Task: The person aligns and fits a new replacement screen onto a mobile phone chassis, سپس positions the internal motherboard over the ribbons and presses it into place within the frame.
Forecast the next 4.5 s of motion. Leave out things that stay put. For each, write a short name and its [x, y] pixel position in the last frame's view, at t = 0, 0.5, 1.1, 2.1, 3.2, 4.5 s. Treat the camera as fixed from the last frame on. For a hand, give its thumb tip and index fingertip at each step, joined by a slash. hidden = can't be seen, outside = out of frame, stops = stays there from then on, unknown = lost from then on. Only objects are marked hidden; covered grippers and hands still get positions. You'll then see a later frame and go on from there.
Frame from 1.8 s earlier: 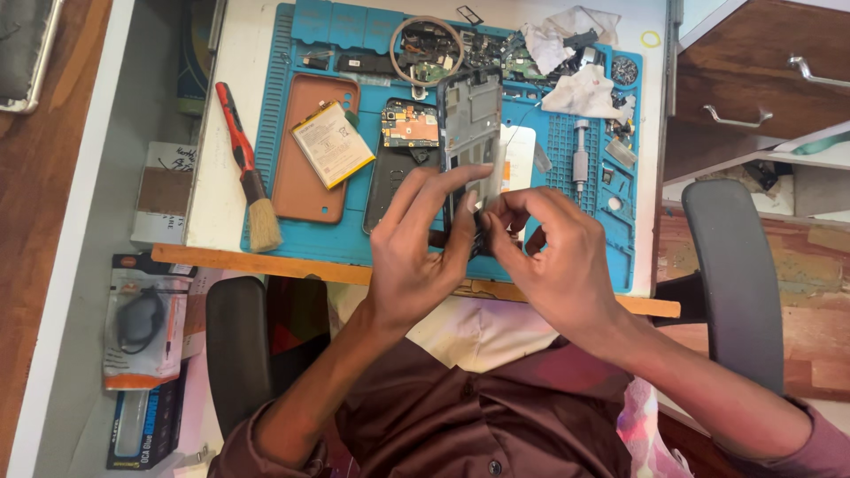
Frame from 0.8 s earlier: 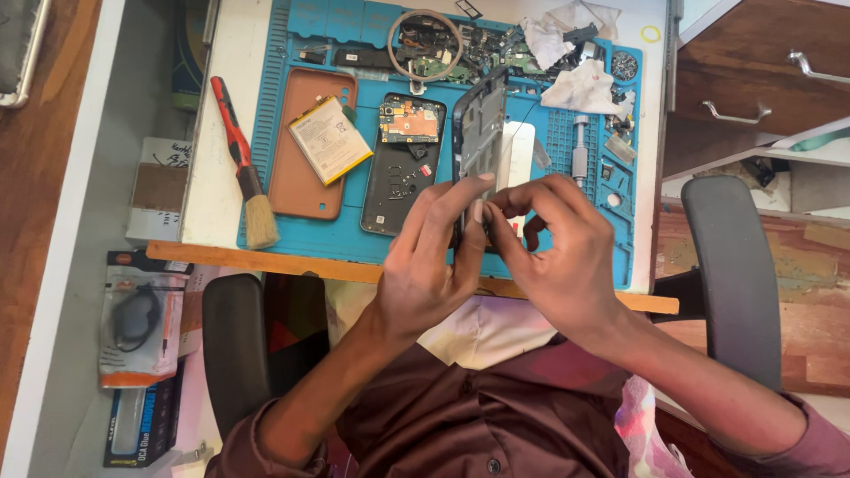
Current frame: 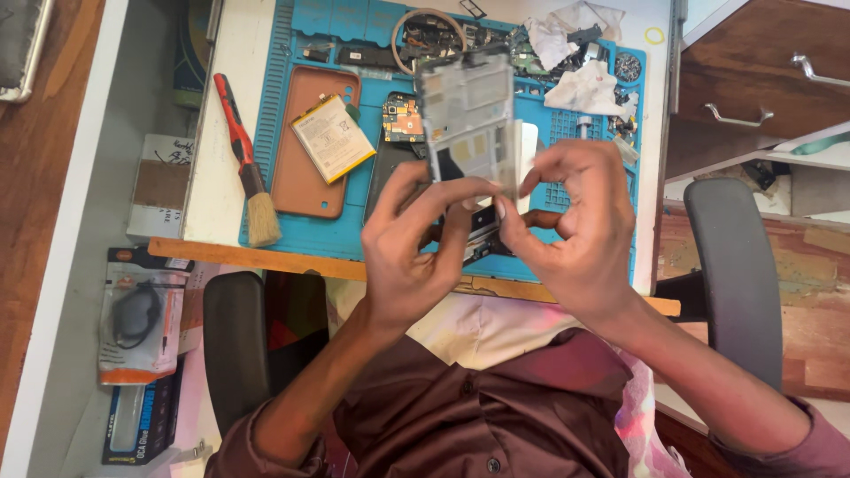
phone chassis frame: [469, 149] [462, 148] [446, 157] [448, 171] [438, 169] [440, 172]
left hand: [462, 199]/[484, 179] [482, 197]/[482, 153] [476, 202]/[477, 165] [475, 187]/[457, 129] [478, 184]/[403, 115] [482, 195]/[419, 110]
right hand: [499, 197]/[532, 165] [510, 201]/[497, 169] [493, 222]/[481, 172] [515, 196]/[485, 187] [476, 233]/[461, 203] [486, 216]/[462, 193]

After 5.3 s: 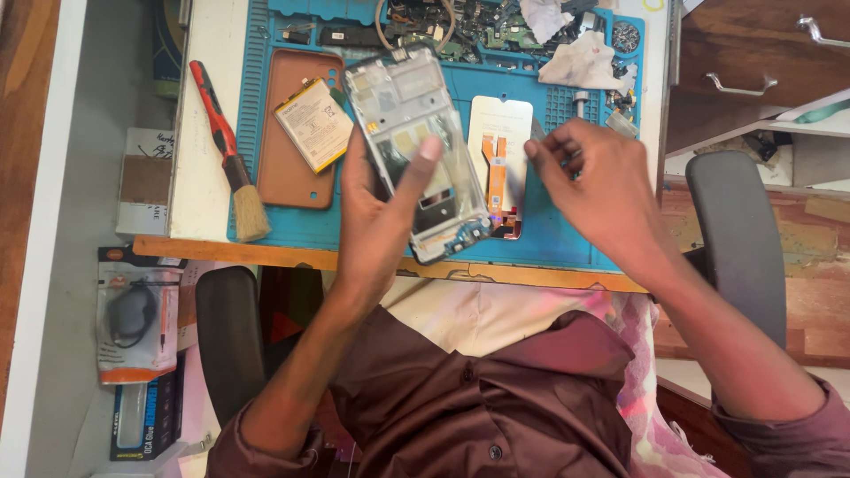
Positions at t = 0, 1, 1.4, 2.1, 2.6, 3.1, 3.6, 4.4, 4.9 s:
phone chassis frame: [417, 151] [420, 161] [457, 185] [458, 180] [412, 159] [370, 169] [369, 173] [388, 170] [408, 179]
replacement screen with orange ribbon: [499, 165] [501, 157] [524, 151] [522, 150] [630, 71] [579, 102] [603, 116] [624, 110] [629, 121]
left hand: [433, 145]/[411, 108] [401, 146]/[419, 136] [444, 159]/[475, 158] [445, 160]/[468, 154] [447, 172]/[391, 110] [378, 214]/[398, 75] [403, 248]/[376, 69] [433, 246]/[358, 70] [459, 256]/[384, 93]
right hand: [529, 150]/[547, 150] [512, 222]/[518, 209] [533, 188]/[543, 173] [536, 139]/[521, 143] [695, 58]/[636, 57] [644, 122]/[547, 75] [595, 242]/[584, 105] [617, 212]/[637, 79] [583, 229]/[649, 97]

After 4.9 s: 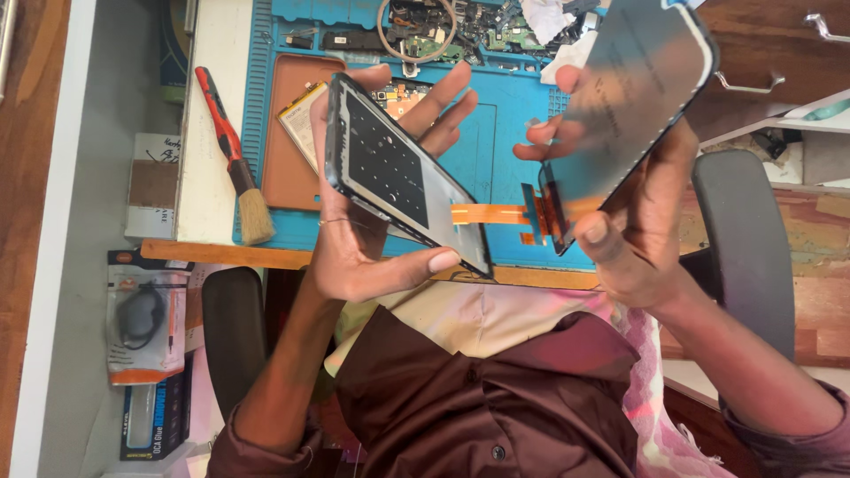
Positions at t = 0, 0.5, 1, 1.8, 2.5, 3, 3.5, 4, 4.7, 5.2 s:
phone chassis frame: [402, 179] [411, 181] [416, 163] [432, 169] [440, 171] [422, 169] [422, 169] [421, 168] [434, 161] [444, 163]
replacement screen with orange ribbon: [624, 119] [537, 153] [600, 115] [621, 113] [605, 117] [595, 126] [580, 138] [553, 147] [538, 157] [516, 155]
left hand: [455, 256]/[378, 94] [462, 261]/[384, 87] [465, 240]/[378, 71] [488, 255]/[403, 84] [491, 256]/[412, 87] [478, 249]/[392, 88] unknown
right hand: [579, 228]/[646, 95] [518, 267]/[538, 134] [534, 212]/[622, 81] [512, 230]/[653, 82] [515, 226]/[622, 100] [594, 213]/[598, 96] [559, 241]/[648, 105] [537, 249]/[612, 118] [523, 251]/[595, 121] [509, 250]/[562, 103]

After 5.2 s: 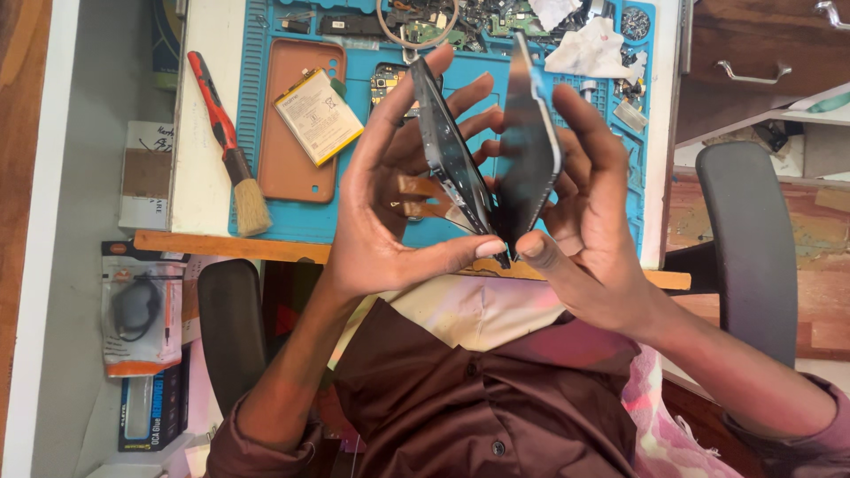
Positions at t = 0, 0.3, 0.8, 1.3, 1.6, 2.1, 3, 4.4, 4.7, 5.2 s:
phone chassis frame: [452, 157] [460, 161] [462, 164] [463, 165] [464, 162] [466, 179] [479, 193] [434, 144] [437, 143] [441, 148]
replacement screen with orange ribbon: [526, 149] [504, 156] [510, 150] [498, 160] [484, 161] [480, 180] [487, 190] [434, 139] [437, 139] [441, 144]
left hand: [497, 248]/[426, 66] [493, 253]/[437, 76] [494, 243]/[434, 60] [485, 230]/[417, 60] [491, 232]/[434, 67] [495, 256]/[454, 66] [482, 271]/[470, 77] [331, 115]/[345, 64] [335, 115]/[332, 61] [356, 119]/[339, 78]
right hand: [519, 246]/[574, 94] [504, 253]/[527, 107] [513, 225]/[505, 125] [498, 240]/[491, 138] [481, 263]/[488, 129] [474, 279]/[487, 144] [474, 277]/[491, 167] [544, 172]/[538, 142] [546, 177]/[543, 142] [541, 185]/[545, 145]

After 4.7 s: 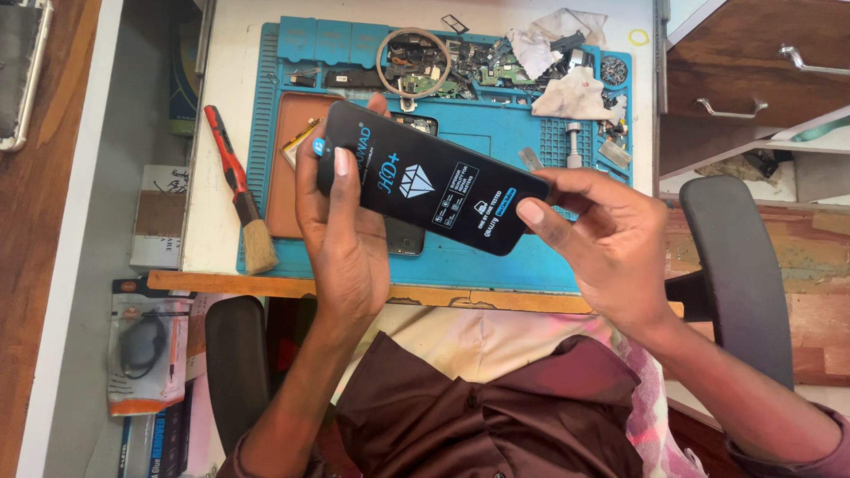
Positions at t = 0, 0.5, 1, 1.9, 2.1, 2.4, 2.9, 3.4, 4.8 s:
phone chassis frame: [432, 182] [436, 186] [446, 181] [400, 197] [400, 199] [398, 201] [392, 201] [385, 203] [296, 179]
replacement screen with orange ribbon: [432, 178] [435, 182] [443, 185] [401, 195] [401, 195] [399, 198] [393, 199] [386, 199] [296, 179]
left hand: [340, 160]/[338, 114] [359, 162]/[344, 127] [377, 168]/[391, 146] [333, 175]/[439, 146] [331, 175]/[438, 149] [328, 175]/[426, 148] [321, 176]/[408, 144] [324, 174]/[413, 161] [209, 171]/[296, 114]
right hand: [531, 209]/[528, 178] [526, 217]/[529, 181] [517, 239]/[537, 214] [472, 274]/[475, 237] [470, 279]/[470, 243] [469, 278]/[465, 247] [474, 267]/[460, 244] [470, 269]/[453, 246] [462, 230]/[454, 193]

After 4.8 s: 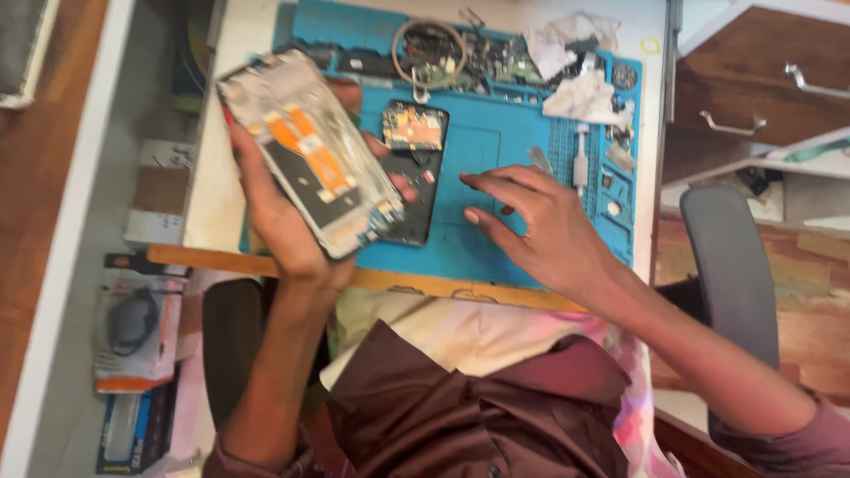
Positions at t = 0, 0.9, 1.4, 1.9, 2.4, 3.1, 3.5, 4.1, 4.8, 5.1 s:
phone chassis frame: [311, 153] [400, 179] [446, 201] [456, 209] [454, 213] [459, 215] stops
replacement screen with orange ribbon: [311, 153] [400, 185] [447, 198] [458, 198] [462, 210] hidden hidden hidden hidden hidden
motherboard with copper shield: [413, 129] [487, 119] [531, 113] [503, 150] [503, 164] [519, 155] [492, 160] [485, 159] stops
left hand: [223, 138]/[316, 86] [364, 145]/[443, 148] [467, 224]/[485, 192] [460, 207]/[493, 187] [476, 227]/[498, 200] [471, 226]/[498, 199] [463, 218]/[496, 192] [462, 214]/[496, 194] [461, 213]/[492, 183] [464, 216]/[492, 172]
right hand: [474, 218]/[469, 180] [441, 132]/[434, 84] [552, 116]/[563, 82] [524, 154]/[521, 113] [530, 168]/[511, 134] [546, 162]/[539, 123] [519, 169]/[512, 129] [515, 169]/[507, 131] [506, 166]/[504, 125] [504, 164]/[514, 121]

